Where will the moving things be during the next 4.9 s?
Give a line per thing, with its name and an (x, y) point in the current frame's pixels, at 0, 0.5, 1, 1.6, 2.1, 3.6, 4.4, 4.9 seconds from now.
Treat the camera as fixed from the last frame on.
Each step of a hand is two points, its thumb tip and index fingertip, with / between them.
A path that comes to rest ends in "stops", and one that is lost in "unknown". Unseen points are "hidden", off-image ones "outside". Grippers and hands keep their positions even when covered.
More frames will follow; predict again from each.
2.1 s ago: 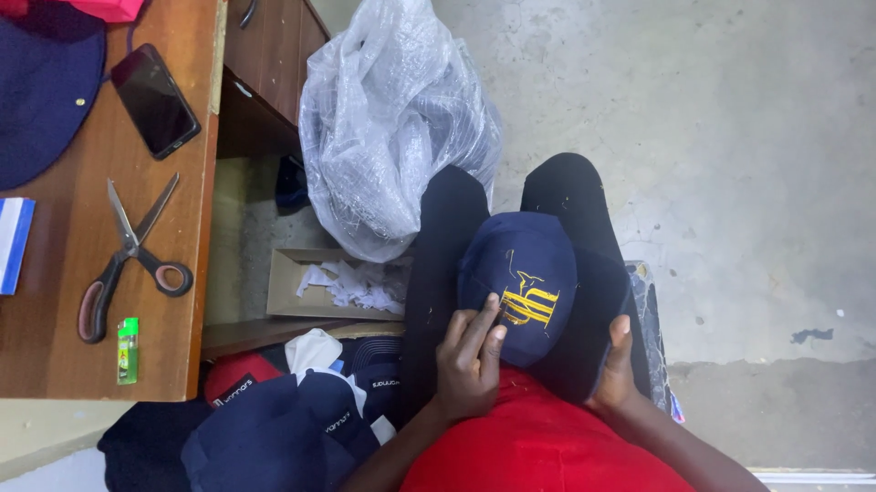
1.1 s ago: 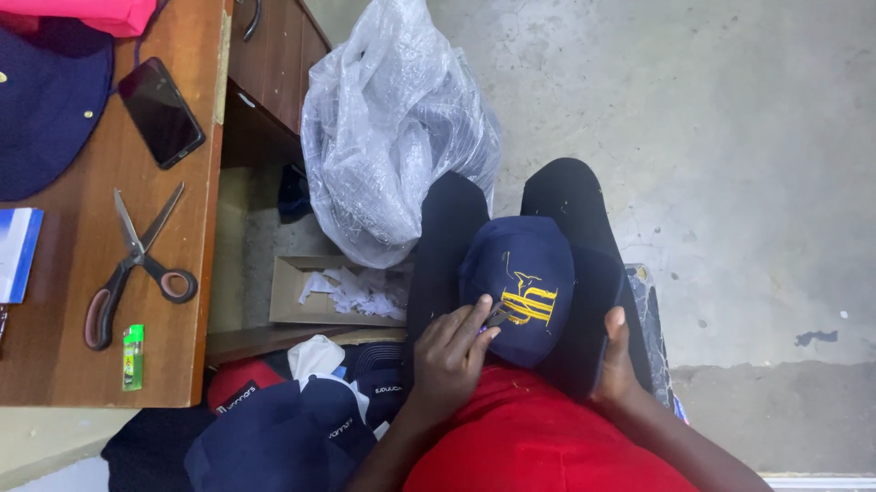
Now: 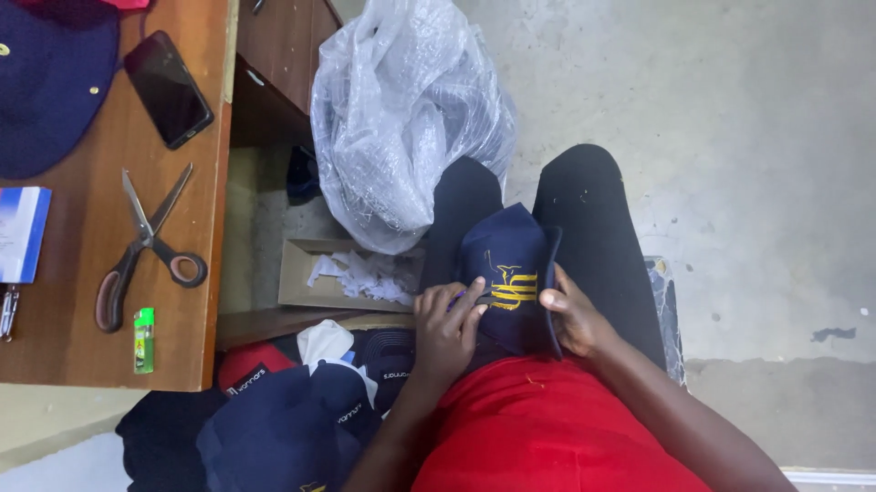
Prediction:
left hand: (484, 308)/(484, 281) (481, 311)/(478, 287) (483, 309)/(481, 285) (485, 302)/(486, 282) (482, 304)/(486, 283) (485, 310)/(492, 300) (479, 310)/(482, 292) (477, 312)/(482, 298)
right hand: (536, 293)/(521, 256) (539, 285)/(522, 255) (540, 284)/(525, 251) (546, 283)/(525, 253) (547, 295)/(527, 251) (564, 286)/(523, 263) (551, 324)/(532, 263) (555, 346)/(539, 271)

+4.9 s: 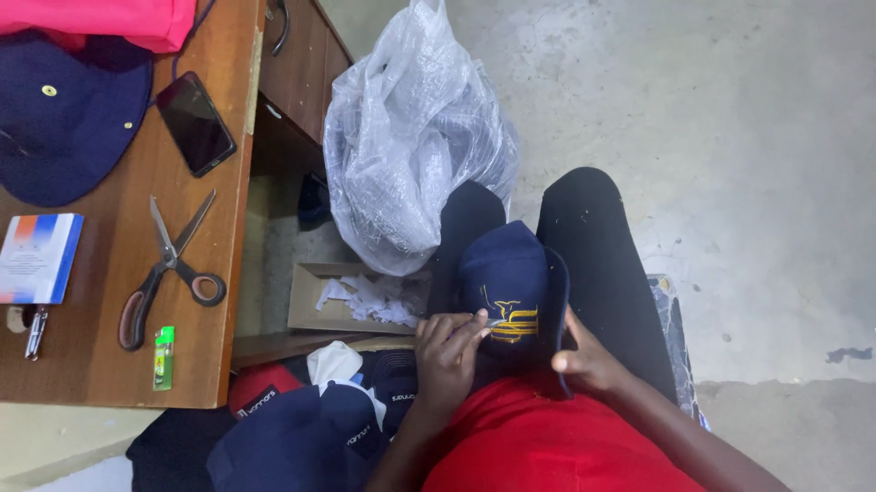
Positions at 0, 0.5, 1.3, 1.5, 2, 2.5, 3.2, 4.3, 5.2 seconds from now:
navy cap with yellow embroidered logo: (512, 298) (516, 298) (547, 280) (559, 300) (565, 275) (484, 283) (525, 282) (535, 280) (534, 285)
purple thread snips: (475, 329) (461, 332) (482, 332) (471, 326) (453, 321) (400, 304) (474, 335) (540, 369) (537, 367)
left hand: (482, 329)/(486, 315) (481, 338)/(480, 315) (496, 337)/(490, 310) (495, 333)/(497, 310) (487, 329)/(465, 295) (437, 320)/(413, 278) (476, 328)/(475, 294) (554, 364)/(548, 331) (550, 364)/(547, 330)
right hand: (558, 360)/(541, 290) (574, 367)/(542, 312) (597, 321)/(560, 306) (614, 301)/(575, 293) (584, 306)/(560, 287) (583, 330)/(584, 327) (551, 306)/(540, 288) (576, 299)/(591, 308) (575, 302)/(591, 310)

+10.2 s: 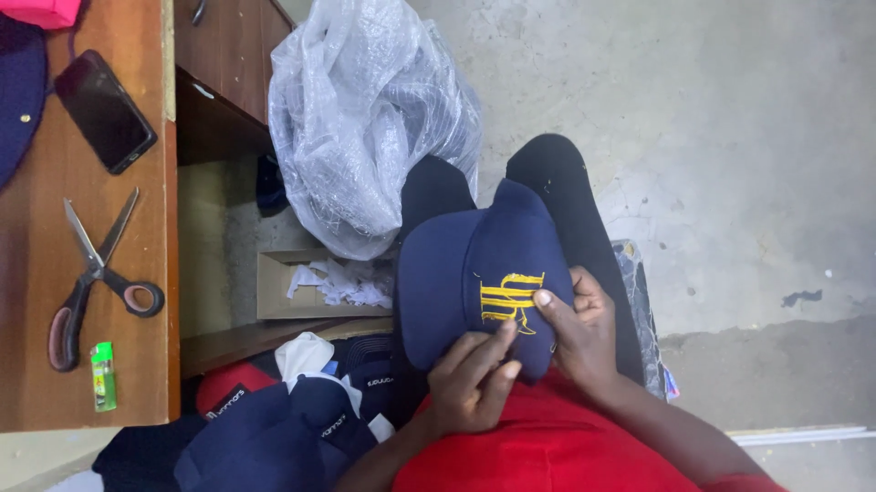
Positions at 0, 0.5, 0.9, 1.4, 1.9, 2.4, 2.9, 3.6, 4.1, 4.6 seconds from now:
navy cap with yellow embroidered logo: (493, 279) (499, 269) (497, 269) (499, 268) (500, 268) (501, 271) (494, 277) (483, 285) (482, 303) (487, 292)
left hand: (510, 359)/(510, 325) (522, 357)/(513, 324) (520, 359)/(512, 325) (520, 358)/(512, 324) (521, 359)/(515, 325) (522, 356)/(515, 326) (520, 348)/(506, 317) (520, 366)/(540, 332) (495, 337)/(485, 288) (494, 342)/(491, 307)
right hand: (540, 293)/(554, 300) (550, 299)/(564, 302) (549, 303)/(567, 310) (551, 307)/(567, 310) (552, 308)/(564, 309) (553, 306)/(567, 313) (553, 300)/(550, 306) (547, 293)/(551, 319) (513, 309)/(498, 317) (517, 306)/(509, 318)

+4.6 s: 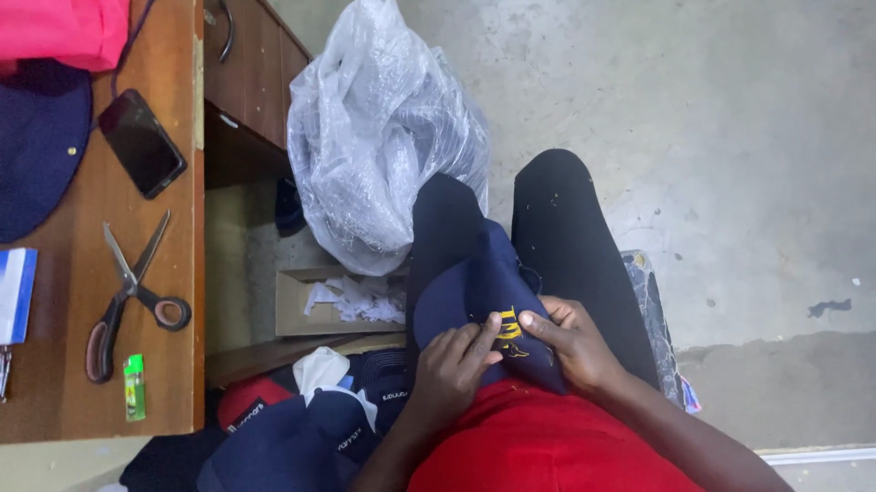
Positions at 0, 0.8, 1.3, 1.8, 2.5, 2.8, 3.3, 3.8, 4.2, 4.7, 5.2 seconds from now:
left hand: (500, 352)/(496, 318) (510, 343)/(516, 323) (511, 345)/(515, 325) (511, 355)/(512, 328) (502, 360)/(511, 335) stops
right hand: (521, 317)/(515, 329) (530, 314)/(539, 334) (530, 314)/(535, 334) (529, 317)/(534, 334) (529, 323)/(522, 336) stops

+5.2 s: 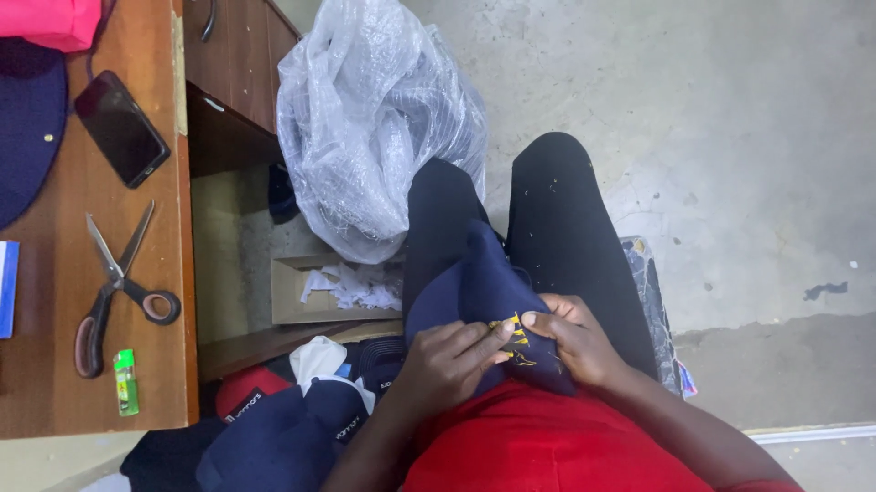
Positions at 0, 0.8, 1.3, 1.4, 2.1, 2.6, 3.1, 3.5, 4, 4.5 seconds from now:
navy cap with yellow embroidered logo: (487, 305) (488, 301) (492, 300) (491, 300) (547, 286) (506, 300) (492, 301) (497, 299) (491, 297) (491, 295)
purple thread snips: hidden hidden hidden hidden (157, 350) (139, 404) stops
green lighter: (126, 383) (126, 383) (126, 383) (126, 383) (126, 383) (118, 363) (479, 341) (478, 343) (476, 346) (479, 352)
left hand: (506, 350)/(512, 326) (503, 348)/(507, 326) (506, 346)/(506, 322) (504, 343)/(506, 323) (207, 328)/(183, 322) (136, 357)/(140, 370) (479, 340)/(494, 333) (487, 320)/(492, 355) (483, 317)/(473, 349) (486, 321)/(475, 352)
right hand: (524, 316)/(523, 331) (527, 311)/(525, 328) (528, 303)/(524, 321) (527, 302)/(523, 318) (588, 267)/(583, 260) (549, 289)/(538, 284) (538, 298)/(539, 318) (528, 317)/(547, 344) (523, 319)/(538, 346) (525, 319)/(546, 348)

